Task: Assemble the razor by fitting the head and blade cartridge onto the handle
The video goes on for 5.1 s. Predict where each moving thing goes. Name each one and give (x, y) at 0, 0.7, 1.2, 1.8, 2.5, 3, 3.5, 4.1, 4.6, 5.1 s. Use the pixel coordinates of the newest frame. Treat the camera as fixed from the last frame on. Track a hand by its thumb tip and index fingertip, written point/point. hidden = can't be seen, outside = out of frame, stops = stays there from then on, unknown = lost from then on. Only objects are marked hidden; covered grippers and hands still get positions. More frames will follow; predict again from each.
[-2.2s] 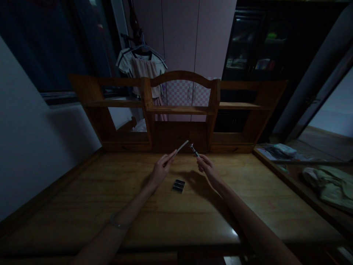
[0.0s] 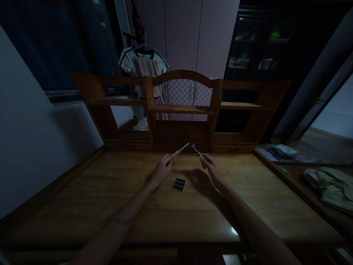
right hand: (202, 158)/(198, 157) (202, 158)/(198, 158) (203, 156)/(198, 160) (204, 155)/(201, 161) (202, 157)/(204, 167) stops

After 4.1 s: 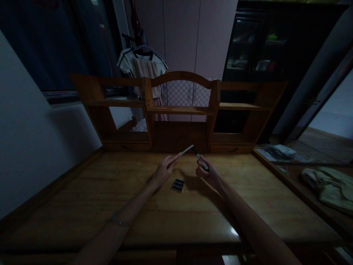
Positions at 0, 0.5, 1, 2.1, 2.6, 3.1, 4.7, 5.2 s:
white toothbrush with dark bristles: (181, 154) (181, 153) (179, 153) (157, 181) (152, 195) stops
left hand: (176, 162)/(180, 153) (176, 163)/(179, 153) (173, 161)/(177, 152) (158, 179)/(162, 172) (154, 189)/(157, 175) (173, 182)/(174, 170) (181, 180)/(183, 181) (181, 180)/(182, 179)

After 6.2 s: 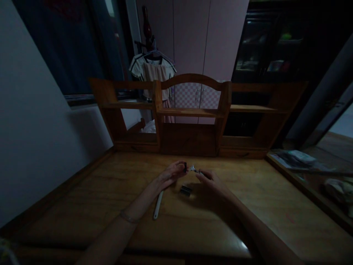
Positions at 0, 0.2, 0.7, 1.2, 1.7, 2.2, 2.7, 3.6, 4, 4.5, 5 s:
dark razor blade cartridge: (185, 168) (186, 170) (187, 172) stops
left hand: (184, 167)/(186, 163) (185, 169)/(188, 164) (187, 173)/(190, 167) stops
right hand: (198, 174)/(199, 180) (198, 174)/(202, 184) (196, 175)/(203, 186) (196, 175)/(204, 186) (196, 176)/(203, 187) (195, 178)/(199, 189) (196, 176)/(200, 185) (200, 171)/(199, 176) stops

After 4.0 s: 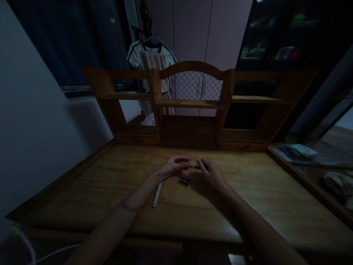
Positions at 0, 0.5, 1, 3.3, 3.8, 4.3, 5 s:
white toothbrush with dark bristles: (159, 189) (159, 189) (159, 189) (268, 190) (258, 188) stops
gray and black razor handle: (197, 167) (198, 167) (198, 167) (306, 193) (294, 193) (297, 192) (297, 192)
clear tray of blade cartridges: (184, 180) (184, 180) (184, 180) (286, 188) (284, 188) (281, 189) (277, 188)
dark razor blade cartridge: (187, 166) (187, 164) (186, 165) (287, 179) (274, 183) hidden hidden
left hand: (187, 164)/(190, 160) (187, 164)/(189, 160) (187, 164)/(191, 160) (274, 190)/(272, 186) (269, 184)/(262, 183) (214, 164)/(214, 162) (176, 152)/(178, 152)
right hand: (199, 162)/(199, 167) (199, 162)/(198, 167) (199, 162)/(198, 168) (293, 183)/(295, 189) (280, 184)/(282, 182) (275, 187)/(273, 178) (267, 169)/(272, 162)

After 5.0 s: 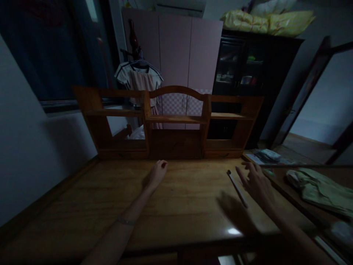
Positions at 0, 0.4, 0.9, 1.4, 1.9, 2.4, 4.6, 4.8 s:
gray and black razor handle: (262, 187) (262, 187) (262, 187) (262, 187) (262, 187) (262, 187) (257, 186) (242, 187)
clear tray of blade cartridges: (249, 185) (247, 185) (247, 185) (247, 185) (247, 185) (247, 185) (249, 187) (237, 187)
left hand: (166, 164)/(168, 164) (174, 169)/(171, 169) (179, 174)/(177, 175) (179, 173)/(179, 174) (179, 173)/(177, 174) (179, 173)/(178, 174) (175, 170)/(178, 170) (175, 170)/(178, 169)
right hand: (240, 171)/(243, 165) (181, 174)/(181, 177) (183, 177)/(182, 177) (182, 180)/(179, 177) (181, 180)/(179, 178) (181, 180)/(178, 178) (247, 180)/(252, 180) unknown

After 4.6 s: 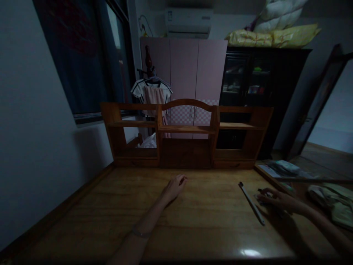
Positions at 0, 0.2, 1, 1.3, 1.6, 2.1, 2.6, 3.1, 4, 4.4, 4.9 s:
white toothbrush with dark bristles: (252, 204) (252, 204) (184, 194) (184, 195) (183, 198) (181, 193) (177, 204) (180, 205) stops
gray and black razor handle: (274, 202) (257, 201) (193, 200) (205, 198) (206, 202) (207, 203) (207, 204) (207, 203) (207, 203) (207, 203) (204, 191)
clear tray of blade cartridges: (264, 202) (252, 201) (207, 200) (190, 200) stops
dark razor blade cartridge: (262, 191) hidden hidden hidden hidden (201, 188) (201, 188) (201, 188) (201, 188) (201, 188) (195, 186)
left hand: (186, 180)/(188, 180) (185, 180)/(188, 179) (189, 185)/(191, 181) (188, 185)/(190, 186) (189, 185)/(186, 188) (188, 184)/(184, 187) (185, 185)/(183, 183) (185, 182)/(184, 182) (195, 186)/(191, 184) (178, 173)/(176, 180) (182, 176)/(181, 182)

